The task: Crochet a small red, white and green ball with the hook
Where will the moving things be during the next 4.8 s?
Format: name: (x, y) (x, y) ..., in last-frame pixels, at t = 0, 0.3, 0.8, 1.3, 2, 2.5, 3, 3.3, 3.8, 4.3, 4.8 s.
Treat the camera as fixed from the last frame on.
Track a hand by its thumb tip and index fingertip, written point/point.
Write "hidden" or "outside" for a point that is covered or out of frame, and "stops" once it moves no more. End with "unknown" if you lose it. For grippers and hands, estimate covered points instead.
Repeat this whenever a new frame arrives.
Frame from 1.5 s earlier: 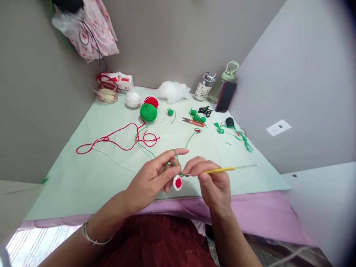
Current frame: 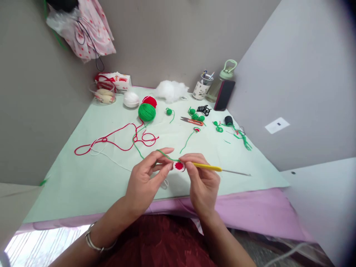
yellow-handled crochet hook: (207, 168) (195, 197) (221, 176) (195, 191) (210, 163) (220, 174) (216, 173) (218, 169) (214, 191) (206, 194) (201, 200)
small red, white and green crochet piece: (179, 166) (174, 168) (172, 171) (173, 170) (175, 171) (174, 171) (174, 171) (178, 174) (172, 169) (172, 167) (172, 173)
left hand: (173, 162)/(173, 153) (180, 166)/(175, 151) (177, 166)/(175, 151) (178, 163)/(176, 149) (176, 168)/(176, 151) (177, 167)/(176, 152) (166, 156)/(175, 149) (174, 161)/(183, 151) (168, 163)/(173, 154) (170, 163)/(171, 153) (173, 165)/(177, 152)
right hand: (188, 161)/(181, 163) (177, 174)/(174, 169) (196, 170)/(190, 168) (180, 171)/(174, 165) (191, 162)/(186, 163) (195, 170)/(185, 170) (193, 168)/(185, 170) (198, 168)/(191, 170) (187, 176)/(178, 174) (182, 174)/(174, 170) (181, 177)/(172, 172)

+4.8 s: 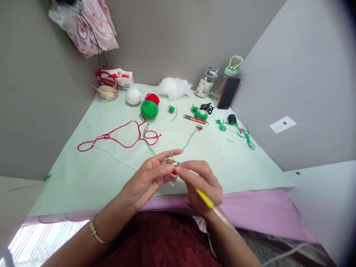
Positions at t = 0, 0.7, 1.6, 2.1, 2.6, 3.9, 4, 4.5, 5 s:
yellow-handled crochet hook: (205, 198) (188, 193) (216, 161) (217, 181) (220, 163) (215, 188) (213, 190) (205, 193) (209, 173)
left hand: (177, 163)/(180, 150) (178, 160)/(178, 148) (174, 165)/(175, 154) (177, 163)/(176, 151) (176, 155)/(183, 148) (173, 163)/(174, 152) (174, 163)/(174, 153) (175, 162)/(177, 150) (179, 164)/(176, 148)
right hand: (184, 175)/(175, 170) (179, 170)/(173, 164) (198, 161)/(189, 164) (190, 170)/(181, 170) (201, 164)/(193, 167) (188, 172)/(179, 169) (186, 172)/(178, 169) (183, 174)/(175, 168) (182, 167)/(177, 164)

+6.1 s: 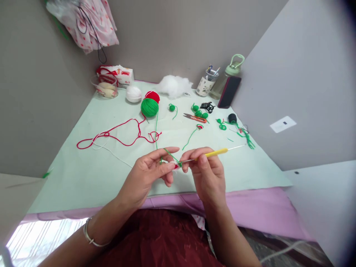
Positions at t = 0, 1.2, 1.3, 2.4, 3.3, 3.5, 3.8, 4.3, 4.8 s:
yellow-handled crochet hook: (215, 153) (209, 170) (212, 170) (219, 175) (199, 189) (218, 169) (210, 161) (219, 178) (221, 167)
small red, white and green crochet piece: (177, 166) (176, 165) (176, 165) (174, 164) (173, 162) (171, 161) (177, 162) (174, 161) (170, 160)
left hand: (179, 162)/(180, 150) (180, 162)/(178, 145) (181, 162)/(177, 145) (177, 161)/(175, 147) (181, 160)/(176, 143) (177, 156)/(177, 146) (181, 160)/(179, 145) (177, 159)/(176, 144) (176, 157)/(175, 141)
right hand: (201, 155)/(192, 160) (189, 162)/(181, 161) (186, 163)/(179, 160) (194, 168)/(184, 164) (180, 168)/(172, 162) (192, 161)/(185, 158) (191, 156)/(184, 156) (194, 169)/(183, 164) (195, 161)/(185, 160)

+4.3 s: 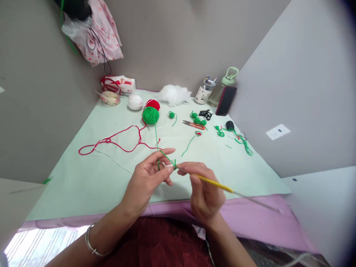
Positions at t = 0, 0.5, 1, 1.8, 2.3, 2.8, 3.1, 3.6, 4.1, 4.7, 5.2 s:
yellow-handled crochet hook: (216, 184) (218, 174) (216, 177) (206, 198) (216, 177) (209, 184) (208, 171) (216, 170) (220, 168) (220, 171) (220, 173)
left hand: (176, 165)/(176, 151) (176, 163)/(175, 148) (175, 163)/(176, 154) (175, 166)/(172, 151) (175, 164)/(176, 153) (176, 164)/(176, 154) (177, 166)/(176, 153) (175, 164)/(175, 153) (177, 165)/(176, 161) (178, 165)/(175, 165) (178, 165)/(174, 165)
right hand: (192, 175)/(182, 170) (193, 168)/(184, 167) (192, 170)/(184, 167) (184, 180)/(175, 174) (191, 170)/(183, 166) (188, 171)/(180, 168) (189, 165)/(182, 165) (196, 166)/(186, 166) (203, 164)/(193, 163) (201, 167)/(191, 166) (199, 167)/(189, 166)

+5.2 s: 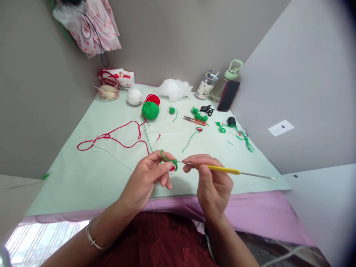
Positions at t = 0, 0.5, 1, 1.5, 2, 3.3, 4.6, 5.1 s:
yellow-handled crochet hook: (222, 169) (217, 178) (216, 160) (219, 184) (219, 188) (214, 157) (201, 189) (211, 169)
left hand: (178, 162)/(175, 161) (181, 166)/(176, 153) (178, 162)/(175, 149) (177, 163)/(173, 148) (178, 164)/(170, 149) (179, 164)/(174, 150) (178, 162)/(177, 149) (179, 164)/(177, 148)
right hand: (200, 164)/(190, 162) (192, 168)/(183, 165) (200, 160)/(189, 162) (193, 172)/(184, 170) (192, 175)/(182, 171) (202, 157)/(193, 162) (184, 170)/(177, 165) (190, 165)/(183, 164)

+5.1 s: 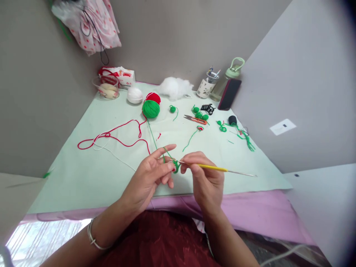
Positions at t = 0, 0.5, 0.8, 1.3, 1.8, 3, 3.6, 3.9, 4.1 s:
yellow-handled crochet hook: (212, 168) (211, 168) (214, 160) (220, 179) (219, 162) (181, 129) (157, 115) (154, 112) (151, 112)
small red, white and green crochet piece: (175, 168) (179, 168) (177, 166) (175, 166) (174, 164) (162, 131) (151, 122) (149, 122) (146, 120)
orange thread snips: (196, 119) (196, 119) (196, 119) (196, 119) (196, 119) (196, 119) (193, 116) (183, 108) (161, 125)
left hand: (180, 163)/(178, 147) (181, 165)/(179, 151) (178, 162)/(178, 151) (176, 164)/(175, 150) (177, 160)/(176, 148) (169, 125)/(163, 128) (156, 120)/(150, 119) (153, 121)/(147, 118) (151, 120)/(144, 118)
right hand: (191, 164)/(184, 163) (192, 162)/(185, 161) (197, 158)/(189, 160) (194, 171)/(184, 168) (196, 161)/(187, 161) (166, 136)/(167, 143) (185, 118)/(188, 112) (184, 110)/(177, 111) (164, 122)/(156, 136)

